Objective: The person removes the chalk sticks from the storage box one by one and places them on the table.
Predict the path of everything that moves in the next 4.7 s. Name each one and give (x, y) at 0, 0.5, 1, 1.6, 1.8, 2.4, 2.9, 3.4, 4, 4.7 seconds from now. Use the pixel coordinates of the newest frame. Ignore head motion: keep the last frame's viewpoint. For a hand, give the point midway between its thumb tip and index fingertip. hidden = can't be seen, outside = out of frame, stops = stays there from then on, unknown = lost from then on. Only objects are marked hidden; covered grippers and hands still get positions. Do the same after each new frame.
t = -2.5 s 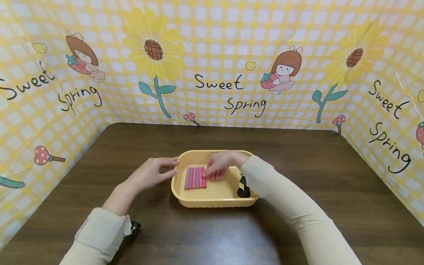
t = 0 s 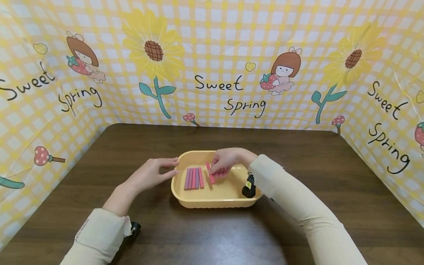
coral red chalk stick: (211, 174) (215, 169) (221, 164) (227, 164) (229, 165) (239, 165) (247, 164) (255, 166) (266, 168) (276, 173)
right hand: (206, 173) (210, 170) (215, 166) (221, 166) (224, 166) (233, 169) (240, 167) (248, 169) (259, 170) (269, 175)

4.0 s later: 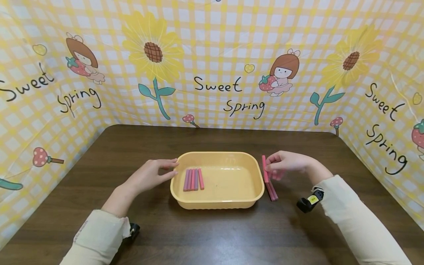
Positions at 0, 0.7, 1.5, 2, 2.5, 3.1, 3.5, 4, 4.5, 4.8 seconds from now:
coral red chalk stick: (265, 169) (275, 174) (278, 184) (277, 186) (276, 186) stops
right hand: (258, 171) (268, 176) (270, 183) (269, 184) (269, 185) (270, 181) (267, 173) (261, 166) (247, 162) (236, 161)

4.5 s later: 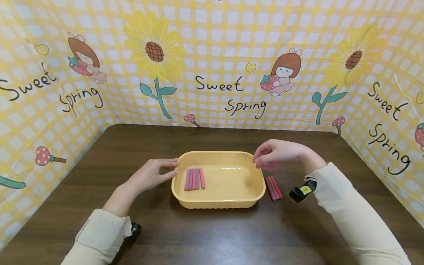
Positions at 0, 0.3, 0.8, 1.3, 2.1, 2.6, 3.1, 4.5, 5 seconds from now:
pink chalk stick: (202, 178) (202, 178) (202, 178) (202, 178) (202, 178) (202, 178) (202, 178) (209, 171) (213, 167)
right hand: (248, 162) (237, 161) (220, 163) (209, 165) (200, 172) (197, 178) (195, 179) (203, 173) (207, 169)

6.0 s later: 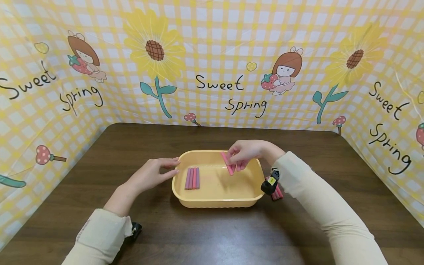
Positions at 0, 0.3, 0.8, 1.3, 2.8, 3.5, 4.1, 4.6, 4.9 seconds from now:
pink chalk stick: (227, 163) (233, 164) (240, 165) (247, 166) (270, 168) (278, 175) (280, 181) (281, 184) (280, 186)
right hand: (221, 165) (227, 166) (233, 167) (240, 168) (262, 170) (269, 176) (272, 182) (274, 185) (273, 187)

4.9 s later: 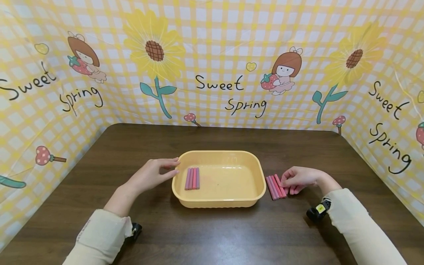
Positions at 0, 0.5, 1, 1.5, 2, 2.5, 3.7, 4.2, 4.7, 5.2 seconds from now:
right hand: (273, 187) (273, 188) (275, 185) (270, 174) (260, 163) (239, 156) (204, 164) (198, 171) (195, 175) (193, 177)

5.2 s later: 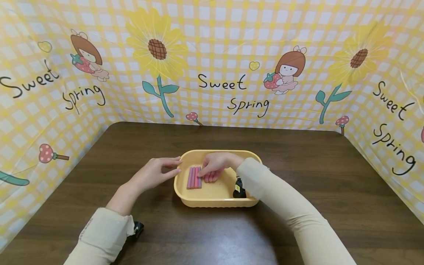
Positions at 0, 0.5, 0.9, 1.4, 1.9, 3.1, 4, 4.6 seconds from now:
light purple chalk stick: (199, 177) (199, 177) (200, 178) (203, 176) (205, 174) (221, 167) (233, 166) (241, 166)
right hand: (195, 176) (193, 177) (194, 177) (196, 177) (199, 174) (215, 168) (227, 167) (234, 167)

